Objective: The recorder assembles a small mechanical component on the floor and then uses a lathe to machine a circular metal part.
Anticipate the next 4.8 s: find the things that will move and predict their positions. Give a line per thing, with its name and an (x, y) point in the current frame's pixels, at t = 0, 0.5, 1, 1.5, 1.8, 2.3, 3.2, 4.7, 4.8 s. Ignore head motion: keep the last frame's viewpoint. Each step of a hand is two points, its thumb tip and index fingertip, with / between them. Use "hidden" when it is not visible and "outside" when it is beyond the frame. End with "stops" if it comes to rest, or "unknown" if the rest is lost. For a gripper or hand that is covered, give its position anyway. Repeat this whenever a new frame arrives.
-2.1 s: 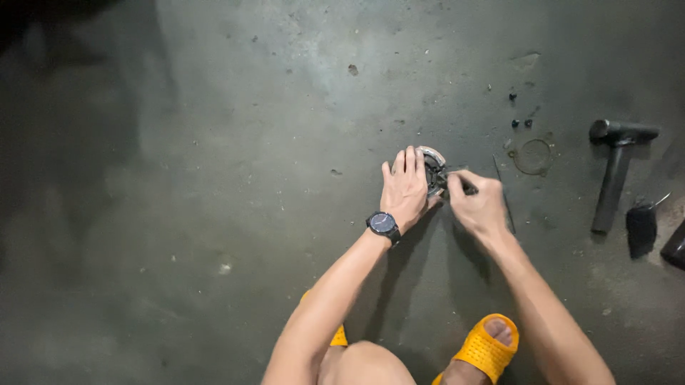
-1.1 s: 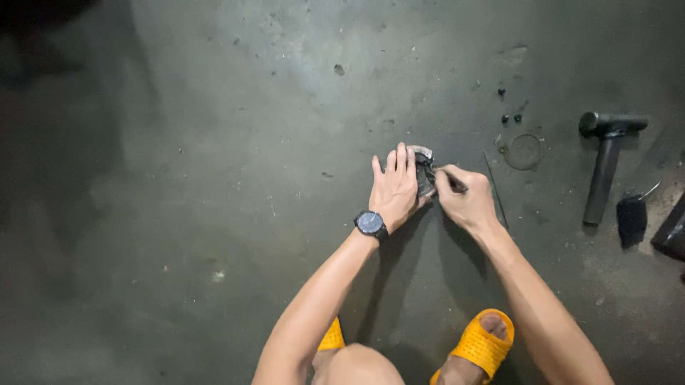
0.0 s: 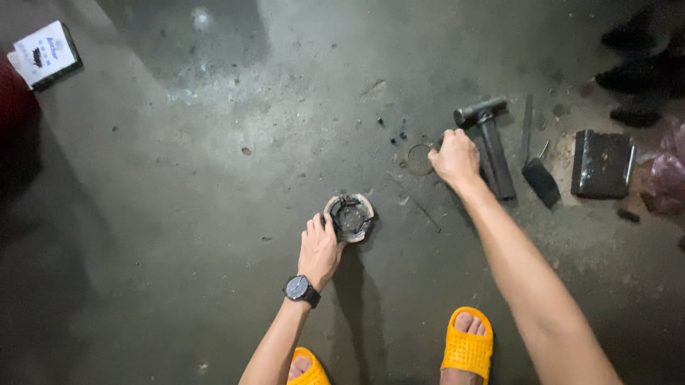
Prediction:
dark metal pliers: (444, 143) (458, 168) (472, 192) (472, 192) (472, 192) (472, 192) (470, 199) (344, 220) (345, 219)
flat metal ring plate: (421, 159) (438, 170) (353, 220) (353, 222) (349, 215) stops
left hand: (342, 243)/(325, 212) (343, 239)/(326, 209) (321, 227)/(321, 226) (329, 224)/(328, 227) (332, 221)/(328, 227) (329, 212)/(321, 213) (372, 159)/(372, 151) (326, 221)/(321, 217) (329, 222)/(323, 218)
right hand: (433, 150)/(446, 140) (450, 174)/(458, 161) (371, 221)/(371, 209) (370, 220)/(370, 211) (366, 204)/(367, 195) (416, 199)/(420, 191) (465, 216)/(477, 209) (343, 228)/(356, 236) (344, 225)/(357, 235)

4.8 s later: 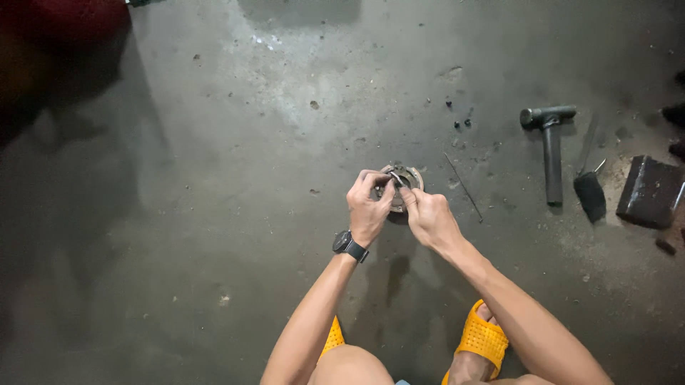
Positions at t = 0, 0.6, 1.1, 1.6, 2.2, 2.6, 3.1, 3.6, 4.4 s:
dark metal pliers: (402, 185) (453, 191) (433, 224) (425, 221) (420, 216) stops
left hand: (391, 181)/(386, 177) (354, 192)/(354, 189) (409, 213)/(404, 160) (401, 220)/(415, 165) (346, 188)/(340, 186) (360, 187)/(355, 185) (400, 195)/(401, 189) (403, 197)/(400, 195) (401, 211)/(400, 197)
right hand: (403, 189)/(409, 204) (439, 200)/(434, 207) (433, 231)/(438, 236) (418, 229)/(427, 232) (414, 219)/(423, 231) stops

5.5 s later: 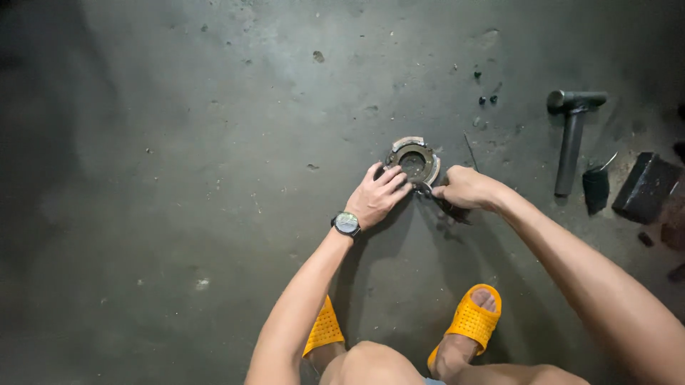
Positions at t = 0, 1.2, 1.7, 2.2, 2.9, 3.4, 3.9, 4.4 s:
round three-shoe clutch assembly: (412, 164) (414, 162) (417, 163) (421, 164) (415, 153) stops
dark metal pliers: (435, 194) (433, 191) (434, 193) (424, 183) (508, 123) (466, 163) (483, 159) (426, 186)
flat metal ring plate: (412, 163) (414, 163) (415, 163) (419, 164) (412, 153) stops
left hand: (397, 196)/(409, 183) (397, 195)/(411, 182) (398, 193)/(413, 182) (389, 186)/(396, 174) (395, 179)/(412, 128) (439, 174)/(440, 160) (396, 165)/(399, 156) (410, 177)/(408, 172)
right hand: (435, 192)/(449, 195) (429, 188)/(445, 189) (430, 189)/(446, 189) (428, 194)/(432, 193) (495, 131)/(507, 136) (457, 172)/(456, 174) (467, 173)/(454, 176) (424, 193)/(424, 200)

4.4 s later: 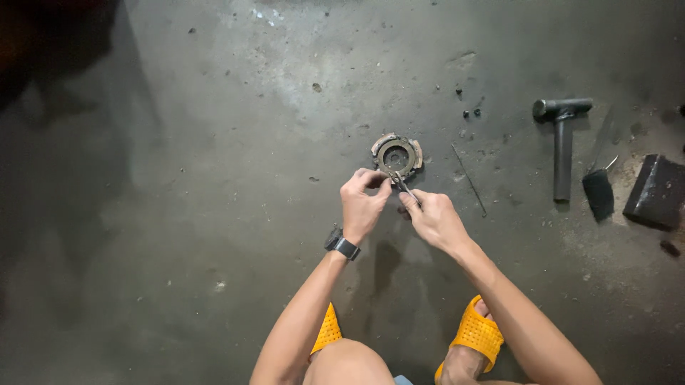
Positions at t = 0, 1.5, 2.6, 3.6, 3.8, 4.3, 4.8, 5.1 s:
round three-shoe clutch assembly: (397, 157) (397, 157) (408, 172) (414, 165) stops
dark metal pliers: (406, 188) (403, 190) (426, 204) (430, 197) stops
flat metal ring plate: (397, 157) (397, 157) (406, 172) (413, 164) stops
left hand: (388, 180)/(386, 175) (394, 190)/(391, 183) (408, 197)/(405, 142) (369, 193)/(366, 189) (383, 192)/(381, 187) (407, 174)/(409, 175) (414, 180)/(411, 174) (414, 179)/(410, 176)
right hand: (402, 194)/(406, 202) (408, 197)/(414, 209) (423, 212)/(426, 211) (424, 201)/(430, 211) stops

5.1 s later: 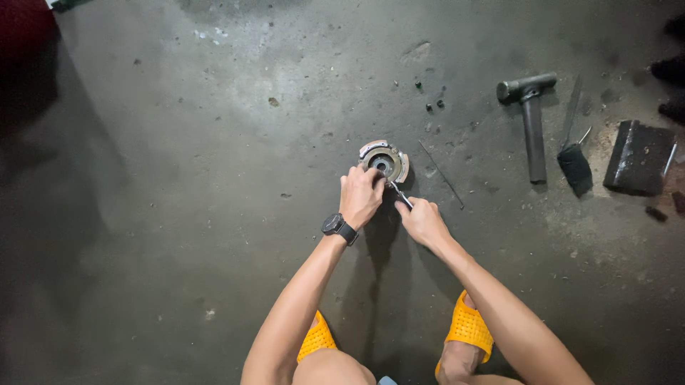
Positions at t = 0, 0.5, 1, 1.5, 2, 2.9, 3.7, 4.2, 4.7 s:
dark metal pliers: (402, 196) (403, 196) (403, 196) (414, 204) (411, 191) (408, 187) (409, 190) (409, 198) (405, 185)
left hand: (384, 181)/(380, 177) (385, 181)/(381, 178) (384, 192)/(383, 177) (376, 194)/(378, 183) (373, 195)/(379, 184) (374, 198)/(381, 184) (375, 200)/(380, 184) (375, 205)/(382, 188) (366, 202)/(367, 187)
right hand: (398, 203)/(404, 207) (399, 202)/(404, 207) (398, 202)/(404, 207) (412, 200)/(413, 209) (407, 187)/(418, 185) (405, 185)/(418, 181) (401, 188)/(422, 185) (405, 192)/(421, 191) (409, 194)/(416, 193)

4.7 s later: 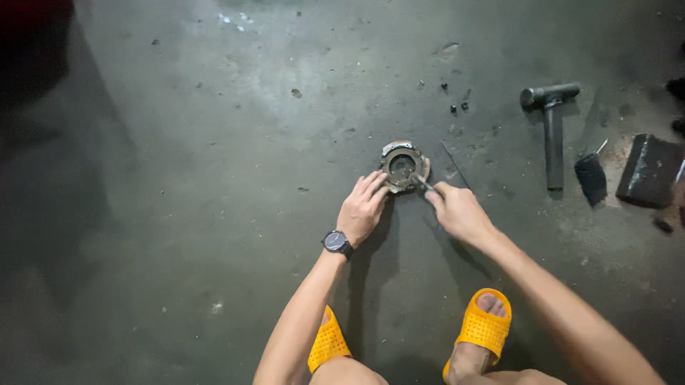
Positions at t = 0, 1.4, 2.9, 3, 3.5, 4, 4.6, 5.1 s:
round three-shoe clutch assembly: (404, 167) (391, 167) (391, 167) (391, 167) (391, 167) (391, 167) (398, 163) (402, 182)
dark metal pliers: (425, 186) (452, 122) (390, 190) (390, 189) (391, 188) (408, 184) (432, 202) (423, 209)
flat metal ring plate: (402, 167) (391, 166) (391, 166) (391, 166) (391, 166) (391, 166) (398, 163) (401, 182)
left hand: (384, 200)/(387, 186) (383, 181)/(383, 163) (375, 182)/(372, 176) (376, 184)/(374, 177) (380, 186)/(376, 180) (371, 195)/(367, 189) (405, 188)/(389, 135) (401, 212)/(401, 153)
right hand: (429, 195)/(434, 195) (451, 135)/(459, 137) (393, 198)/(392, 200) (392, 198)/(394, 201) (396, 194)/(396, 197) (410, 196)/(409, 200) (435, 212)/(438, 218) (418, 219)/(429, 221)

